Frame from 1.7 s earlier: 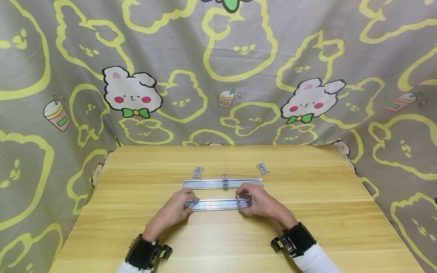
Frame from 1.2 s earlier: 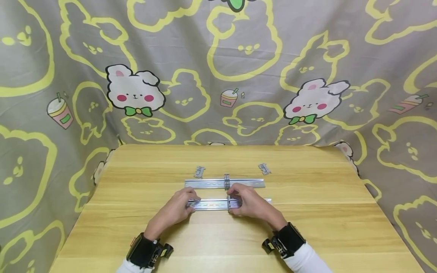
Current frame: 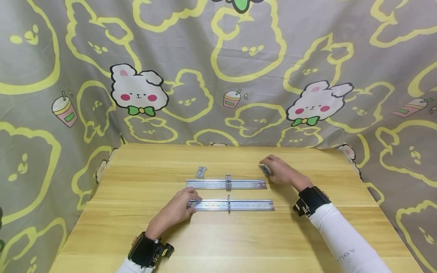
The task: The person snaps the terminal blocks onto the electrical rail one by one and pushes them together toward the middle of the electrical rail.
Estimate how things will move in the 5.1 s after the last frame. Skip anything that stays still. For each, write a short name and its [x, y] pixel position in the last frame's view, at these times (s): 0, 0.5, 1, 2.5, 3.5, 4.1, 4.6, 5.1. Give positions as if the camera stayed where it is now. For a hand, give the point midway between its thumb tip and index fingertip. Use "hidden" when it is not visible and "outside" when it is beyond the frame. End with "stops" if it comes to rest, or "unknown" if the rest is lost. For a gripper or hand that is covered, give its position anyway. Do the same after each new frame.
gray terminal block: [266, 169] [266, 170] [273, 174] [276, 203] [269, 203] [247, 203] [238, 203] [232, 203]
right hand: [268, 170] [266, 172] [271, 176] [278, 206] [271, 205] [248, 205] [239, 205] [233, 205]

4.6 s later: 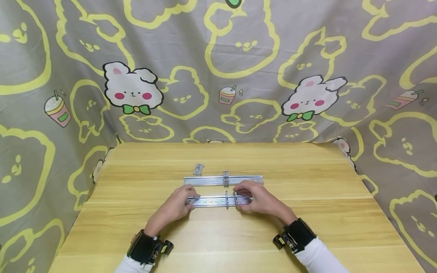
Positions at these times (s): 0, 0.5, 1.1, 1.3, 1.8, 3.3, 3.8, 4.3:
gray terminal block: [199, 169] [199, 169] [199, 169] [199, 169] [197, 170] [236, 167] [264, 189] [274, 197]
right hand: [236, 201] [231, 201] [231, 188] [217, 173] [198, 168] [233, 170] [264, 189] [277, 198]

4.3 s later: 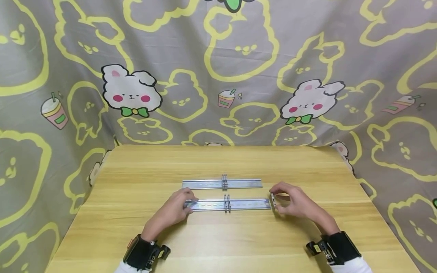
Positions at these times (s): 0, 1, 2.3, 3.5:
gray terminal block: [272, 201] [262, 202] [231, 203] [230, 203]
right hand: [275, 201] [265, 204] [232, 204] [249, 208]

